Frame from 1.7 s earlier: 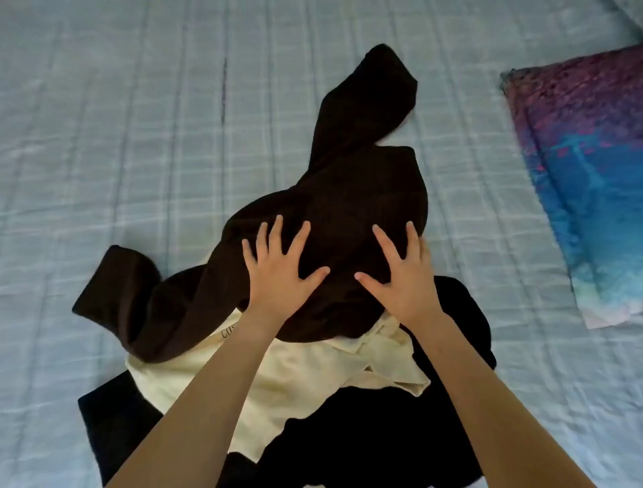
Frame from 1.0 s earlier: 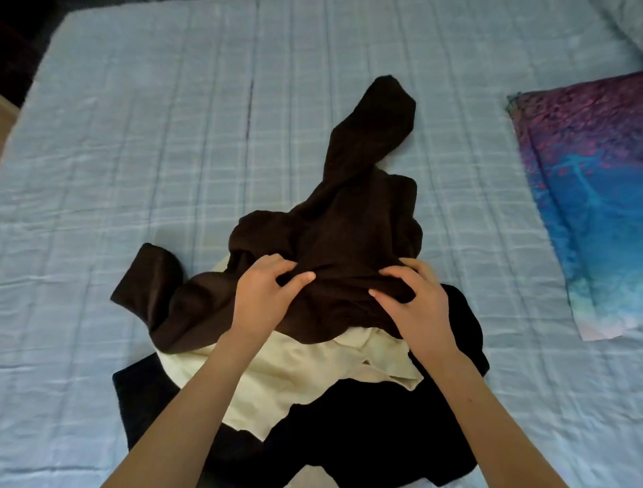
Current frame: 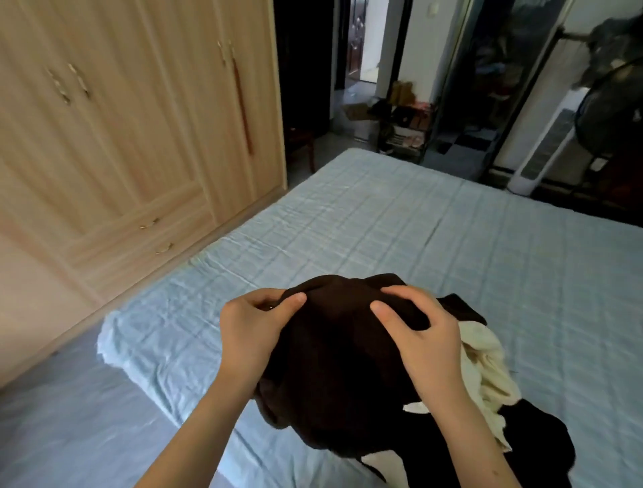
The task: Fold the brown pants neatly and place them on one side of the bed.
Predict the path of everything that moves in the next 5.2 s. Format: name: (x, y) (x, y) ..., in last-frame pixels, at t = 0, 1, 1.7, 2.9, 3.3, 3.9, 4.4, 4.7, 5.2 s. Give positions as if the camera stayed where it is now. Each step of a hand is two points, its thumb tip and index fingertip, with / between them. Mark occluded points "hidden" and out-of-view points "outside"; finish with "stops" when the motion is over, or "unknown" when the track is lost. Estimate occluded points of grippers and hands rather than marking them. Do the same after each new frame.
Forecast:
brown pants: (340, 357) (42, 236) (198, 275) (189, 266) (192, 224) (213, 286) (218, 302) (218, 299) (219, 309)
left hand: (304, 293)/(298, 294) (8, 188)/outside (197, 267)/(198, 264) (215, 246)/(219, 241) (218, 192)/(218, 183) (214, 276)/(225, 271) (235, 281)/(252, 267) (231, 283)/(249, 265) (237, 279)/(248, 274)
right hand: (372, 308)/(379, 295) (87, 183)/(80, 174) (230, 275)/(245, 260) (228, 272)/(224, 274) (252, 204)/(253, 204) (248, 279)/(252, 276) (228, 298)/(236, 294) (248, 284)/(252, 266) (251, 314)/(253, 295)

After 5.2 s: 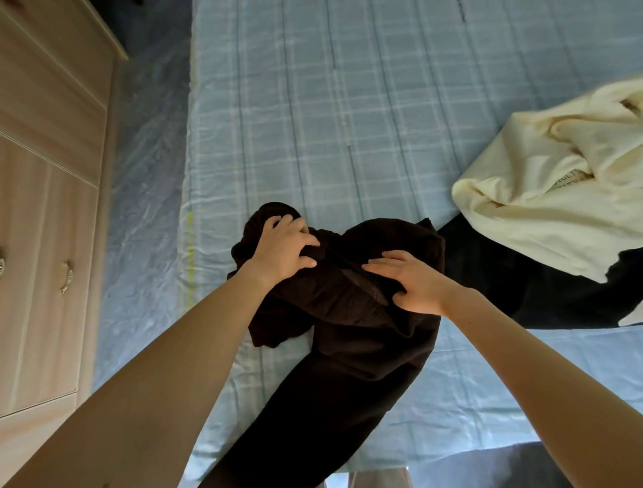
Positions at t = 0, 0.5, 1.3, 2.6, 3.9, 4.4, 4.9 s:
brown pants: (342, 322) (339, 327) (401, 258) (327, 190) (323, 260) (411, 279) (382, 250)
left hand: (317, 261)/(320, 239) (315, 250)/(317, 245) outside/(179, 76) (318, 191)/(312, 169) (308, 375)/(296, 332) (457, 378)/(428, 337) (369, 337)/(358, 310)
right hand: (397, 291)/(364, 263) (391, 287)/(383, 276) outside (343, 195)/(344, 170) (330, 383)/(343, 332) (494, 374)/(504, 330) (428, 324)/(437, 292)

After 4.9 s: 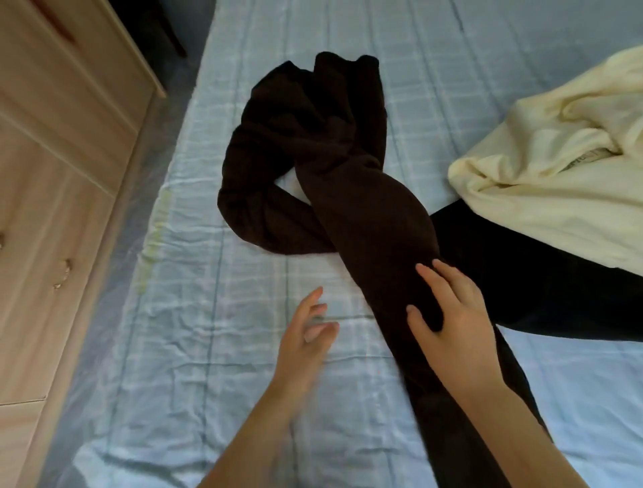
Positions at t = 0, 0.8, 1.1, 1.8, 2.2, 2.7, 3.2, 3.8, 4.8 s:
brown pants: (352, 211) (318, 177) (316, 188) (303, 210) (307, 226) (292, 252) (238, 245) (221, 255) (266, 264)
left hand: (337, 323)/(324, 287) (253, 235)/(235, 202) (256, 257)/(234, 221) (242, 309)/(218, 273) (236, 331)/(226, 301) (205, 374)/(201, 341) (147, 412)/(135, 368) (165, 455)/(175, 424) (231, 395)/(230, 351)
right hand: (410, 306)/(420, 265) (279, 241)/(270, 220) (270, 258)/(257, 239) (235, 296)/(264, 256) (283, 329)/(275, 301) (304, 347)/(303, 316) (210, 416)/(222, 366) (190, 398)/(205, 338) (227, 396)/(228, 330)

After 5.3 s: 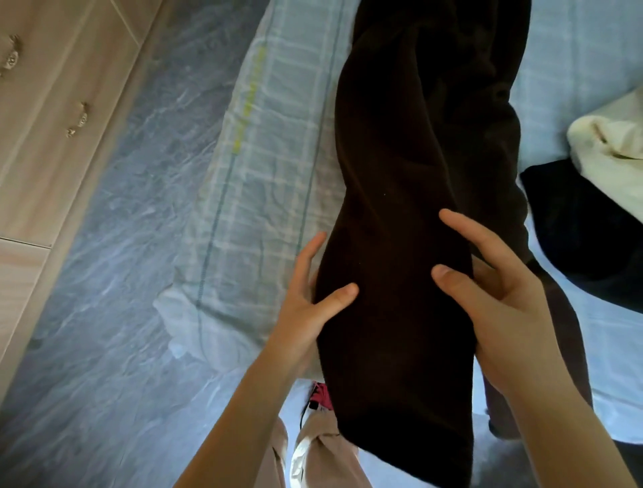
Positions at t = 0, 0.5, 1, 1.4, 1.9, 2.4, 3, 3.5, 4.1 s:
brown pants: (422, 161) (409, 141) (394, 153) (405, 150) (451, 140) (510, 141) (516, 172) (557, 179) (560, 176)
left hand: (364, 289)/(332, 234) (291, 319)/(292, 276) (300, 284)/(297, 243) (308, 287)/(305, 251) (492, 272)/(483, 226) (538, 341)/(531, 290) (537, 342)/(520, 296) (605, 310)/(611, 273) (594, 278)/(608, 239)
right hand: (432, 275)/(445, 215) (363, 330)/(379, 291) (353, 287)/(369, 253) (342, 282)/(349, 250) (520, 278)/(532, 259) (557, 346)/(581, 325) (574, 350)/(579, 361) (603, 358)/(601, 364) (603, 376)/(633, 343)

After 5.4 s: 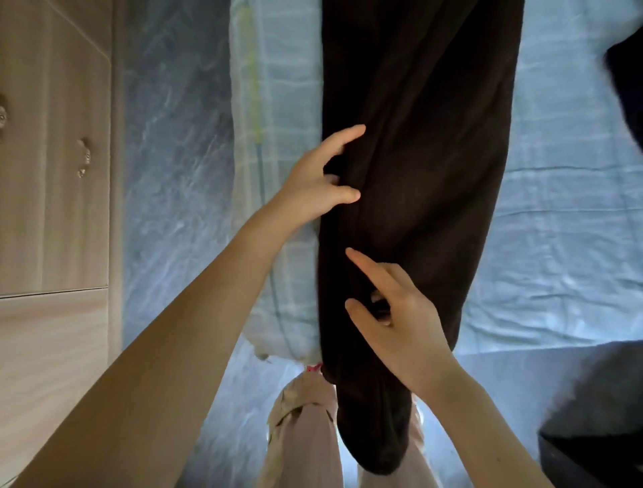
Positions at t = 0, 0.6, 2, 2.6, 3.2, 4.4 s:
brown pants: (417, 131) (409, 148) (399, 115) (403, 94) (395, 69) (384, 33)
left hand: (353, 199)/(364, 133) (340, 297)/(342, 245) (368, 188)/(359, 137) (392, 53)/(389, 6) outside outside
right hand: (349, 301)/(348, 251) (436, 326)/(447, 282) (428, 186)/(452, 134) (441, 76)/(449, 31) outside outside

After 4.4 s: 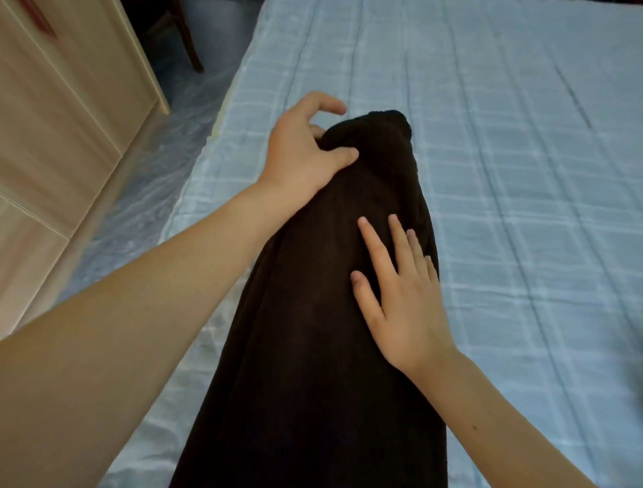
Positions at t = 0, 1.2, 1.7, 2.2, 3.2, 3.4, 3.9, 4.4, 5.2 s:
brown pants: (337, 322) (326, 415) (326, 415) (328, 462) (341, 315) (343, 296) (348, 305) (345, 320) (350, 363)
left hand: (352, 156)/(341, 118) outside/(273, 409) outside unknown
right hand: (355, 270)/(366, 219) outside/(339, 444) outside unknown

